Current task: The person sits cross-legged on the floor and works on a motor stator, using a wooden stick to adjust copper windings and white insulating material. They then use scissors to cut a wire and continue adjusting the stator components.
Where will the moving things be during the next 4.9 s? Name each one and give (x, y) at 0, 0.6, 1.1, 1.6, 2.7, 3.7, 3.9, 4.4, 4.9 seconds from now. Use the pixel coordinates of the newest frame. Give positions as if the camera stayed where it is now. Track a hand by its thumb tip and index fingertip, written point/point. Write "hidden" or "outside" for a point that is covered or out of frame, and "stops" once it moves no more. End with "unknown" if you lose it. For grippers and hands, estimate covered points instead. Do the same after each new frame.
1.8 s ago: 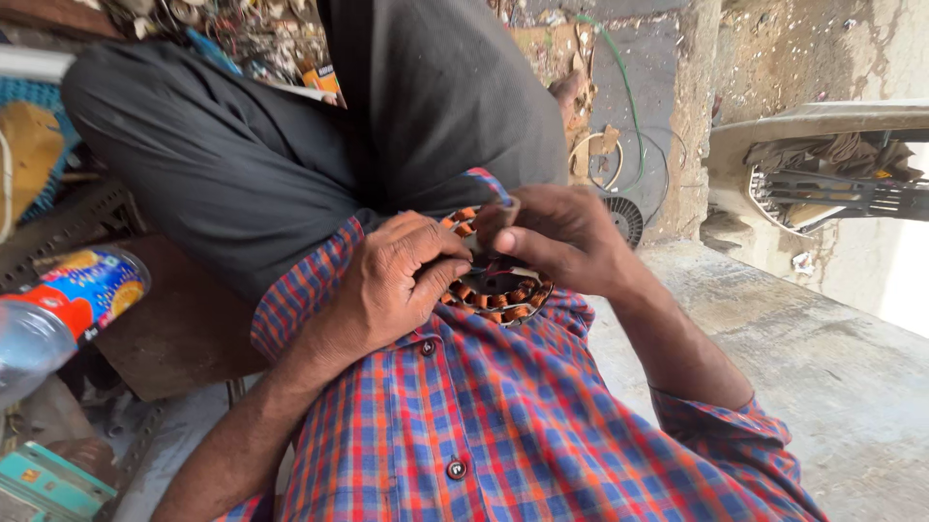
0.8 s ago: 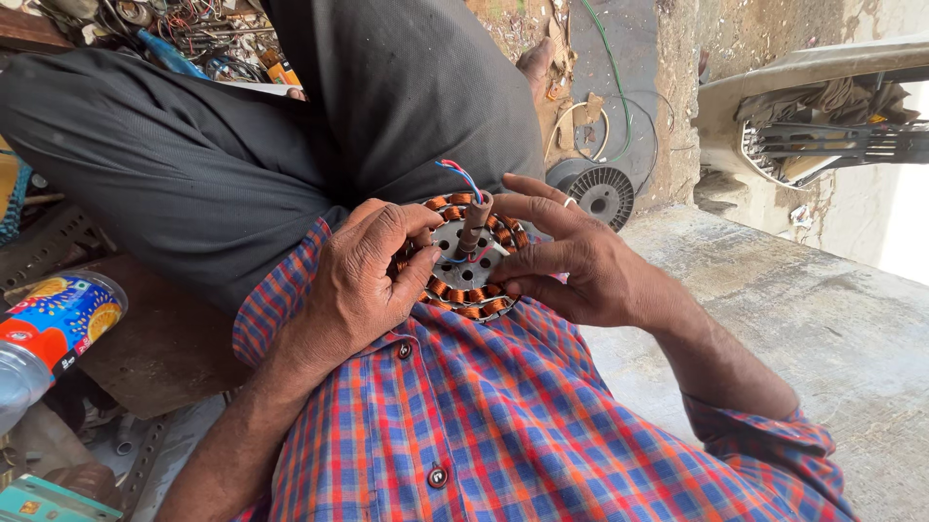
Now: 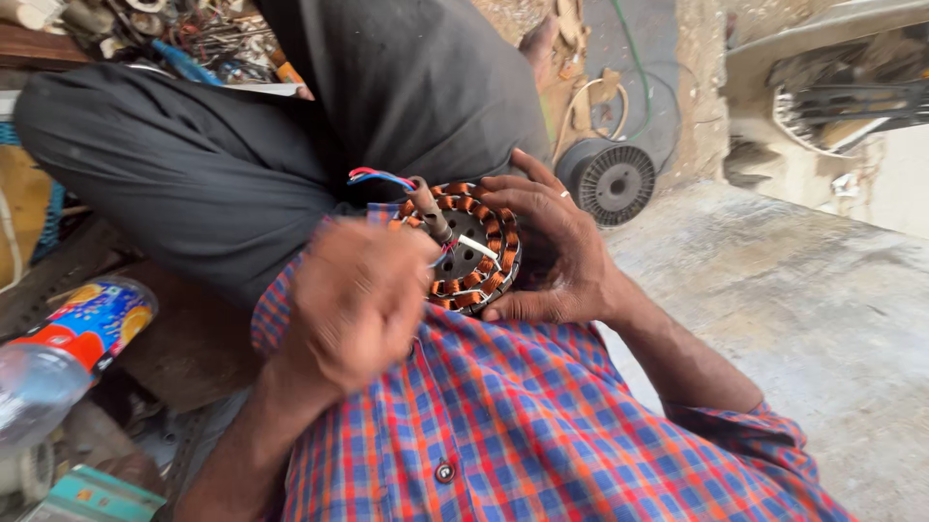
motor stator with copper windings: (457, 248) (450, 248) (449, 252) (448, 254) (445, 254) (437, 254) stops
left hand: (420, 264)/(424, 242) (472, 304)/(507, 259) (459, 269)/(476, 236) (466, 272)/(479, 238) (457, 268)/(468, 233) (435, 300)/(450, 265) (437, 297)/(446, 256) (436, 300)/(438, 253) (445, 299)/(441, 252)
right hand: (494, 318)/(491, 201) (479, 315)/(484, 206) (476, 331)/(481, 212) (474, 328)/(481, 214) (472, 325)/(474, 212) (468, 325)/(470, 212) (469, 328)/(473, 212) (471, 325)/(448, 297) (457, 325)/(452, 288)

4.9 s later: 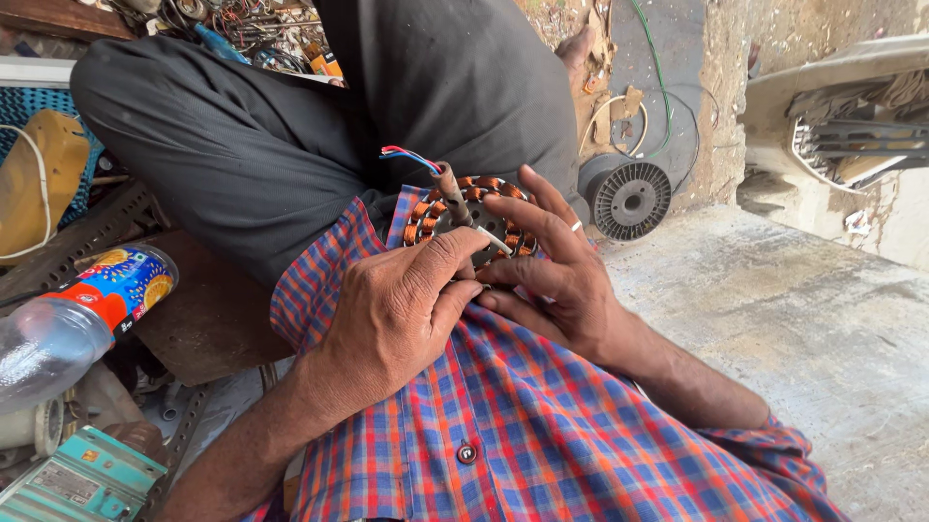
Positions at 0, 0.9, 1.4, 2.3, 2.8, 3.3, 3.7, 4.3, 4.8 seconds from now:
motor stator with copper windings: (470, 239) (468, 237) (460, 245) (472, 239) (475, 212) (481, 216) (442, 261) (443, 218) (456, 235)
short white insulating sleeve: hidden hidden hidden hidden outside outside outside outside (341, 49)
left hand: (477, 283)/(480, 235) (495, 298)/(508, 271) (410, 264)/(406, 241) (452, 245)/(446, 226) (453, 237)/(455, 216) (471, 233)/(469, 228) (444, 290)/(439, 256) outside (312, 80)/(316, 58)
right hand: (485, 311)/(484, 273) (493, 306)/(490, 267) (525, 262)/(520, 245) (473, 259)/(478, 237) (481, 236)/(496, 218) (500, 218)/(515, 179) (436, 208)/(436, 183) (489, 207)/(483, 178) (526, 207)/(542, 152)

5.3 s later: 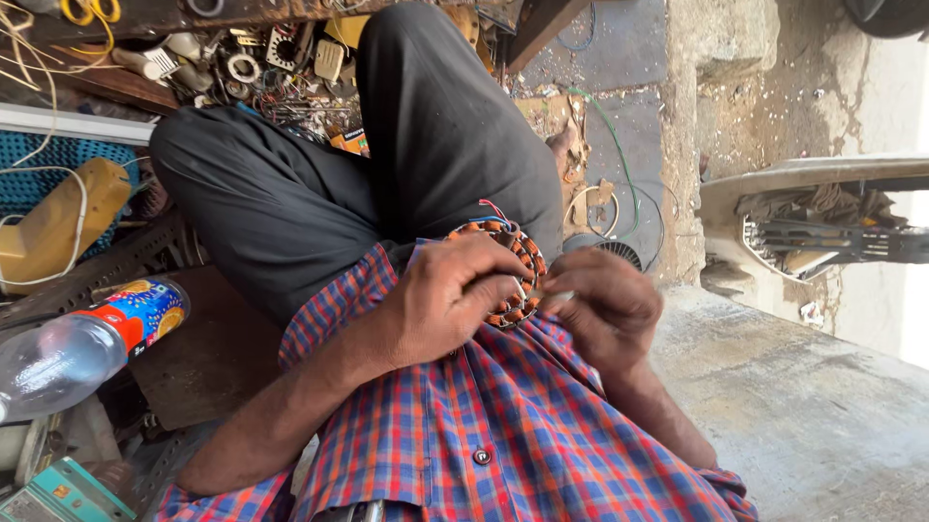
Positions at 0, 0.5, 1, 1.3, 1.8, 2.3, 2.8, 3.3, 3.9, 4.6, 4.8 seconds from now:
left hand: (513, 284)/(518, 279) (504, 295)/(501, 282) (509, 289)/(506, 277) (506, 292)/(500, 286) (505, 293)/(499, 283) (501, 290)/(494, 287) (496, 306)/(490, 289) (487, 288)/(485, 277) (504, 269)/(491, 258) (494, 280)/(499, 275) (505, 289)/(512, 278)
right hand: (545, 301)/(553, 285) (517, 312)/(522, 284) (513, 288)/(521, 276) (509, 292)/(516, 275) (529, 284)/(530, 270) (523, 291)/(527, 280) (524, 285)/(527, 274) (525, 285)/(530, 273) (510, 291)/(516, 280) (515, 299)/(526, 282) (516, 301)/(528, 288)

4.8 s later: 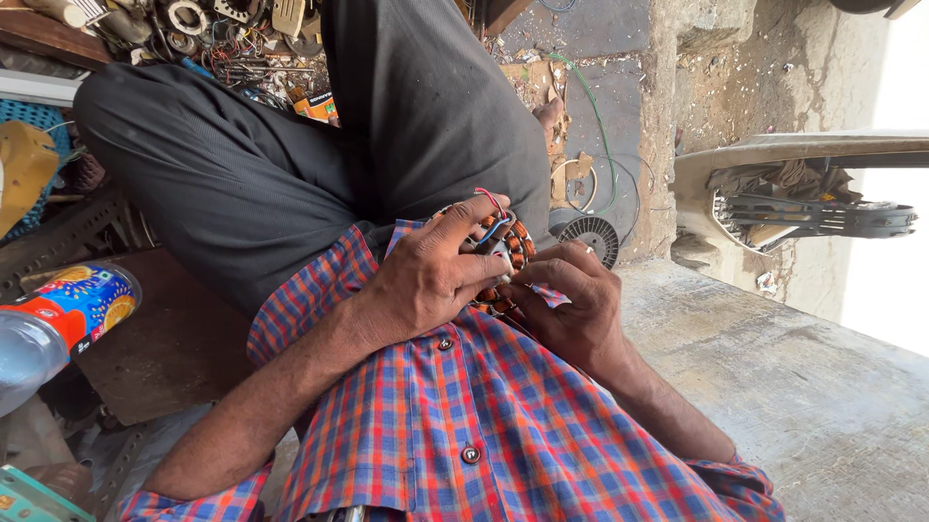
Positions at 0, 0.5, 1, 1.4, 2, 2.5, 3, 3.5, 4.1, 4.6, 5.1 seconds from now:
short white insulating sleeve: hidden hidden hidden hidden (458, 272) (459, 273) (460, 274) (466, 280) (473, 287) stops
left hand: (495, 277)/(502, 266) (492, 268)/(477, 268) (491, 267)/(473, 271) (501, 287)/(501, 266) (491, 277)/(495, 263) (495, 283)/(498, 268) (495, 282)/(495, 270) (504, 294)/(506, 281) (499, 300)/(495, 289) (504, 304)/(500, 287) (503, 296)/(498, 288)
right hand: (506, 290)/(519, 276) (510, 290)/(520, 282) (529, 274)/(531, 267) (514, 279)/(513, 260) (496, 308)/(493, 284) (507, 300)/(507, 280) (503, 301)/(503, 279) (519, 300)/(510, 293) (511, 289)/(516, 305) (517, 308)/(513, 283) (520, 280)/(519, 305)

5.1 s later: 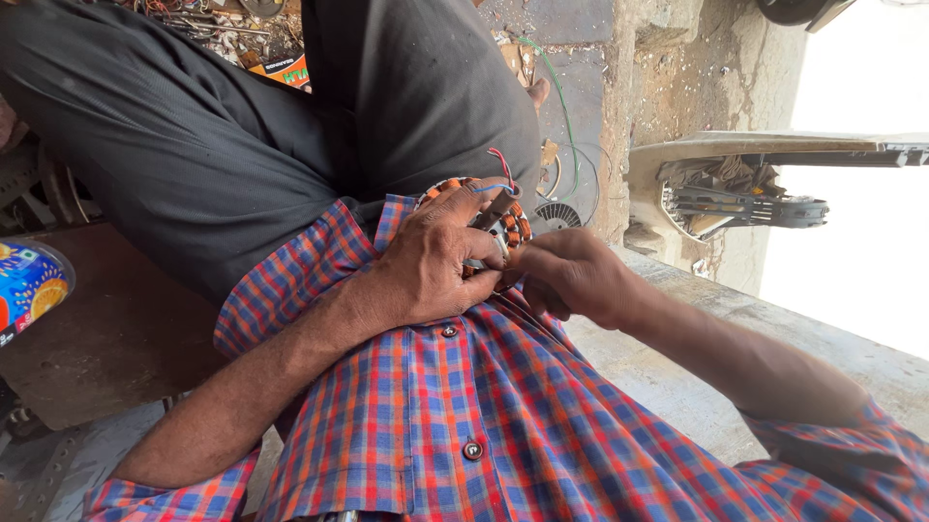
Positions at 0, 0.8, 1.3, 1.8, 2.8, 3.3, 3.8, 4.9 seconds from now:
right hand: (517, 261)/(514, 287) (519, 290)/(525, 261) (527, 268)/(529, 260) (516, 266)/(526, 266) (515, 277)/(511, 284) (517, 272)/(517, 283) (510, 275)/(515, 280) (508, 267)/(519, 263)

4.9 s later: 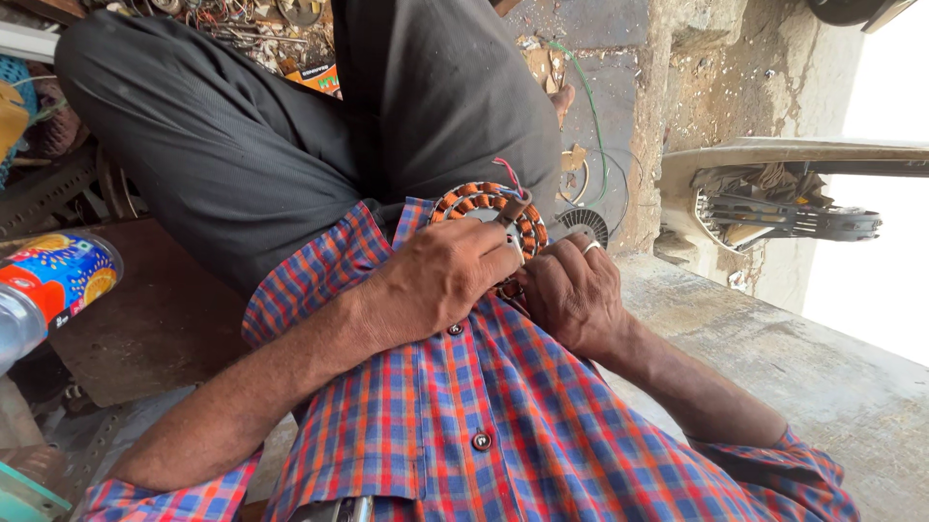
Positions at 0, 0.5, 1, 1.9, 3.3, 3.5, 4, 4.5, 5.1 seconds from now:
left hand: (502, 267)/(509, 262) (504, 275)/(505, 268) (503, 276)/(506, 265) (500, 279)/(503, 272) (495, 262)/(506, 262) (498, 265)/(509, 262) (501, 266)/(510, 263) (509, 271)/(521, 261) (485, 233)/(499, 211)
right hand: (519, 271)/(529, 267) (529, 280)/(529, 258) (523, 282)/(530, 265) (509, 296)/(516, 273) (515, 286)/(514, 271) (515, 284)/(515, 274) (508, 285)/(513, 276) (517, 284)/(516, 270) (498, 279)/(496, 261)

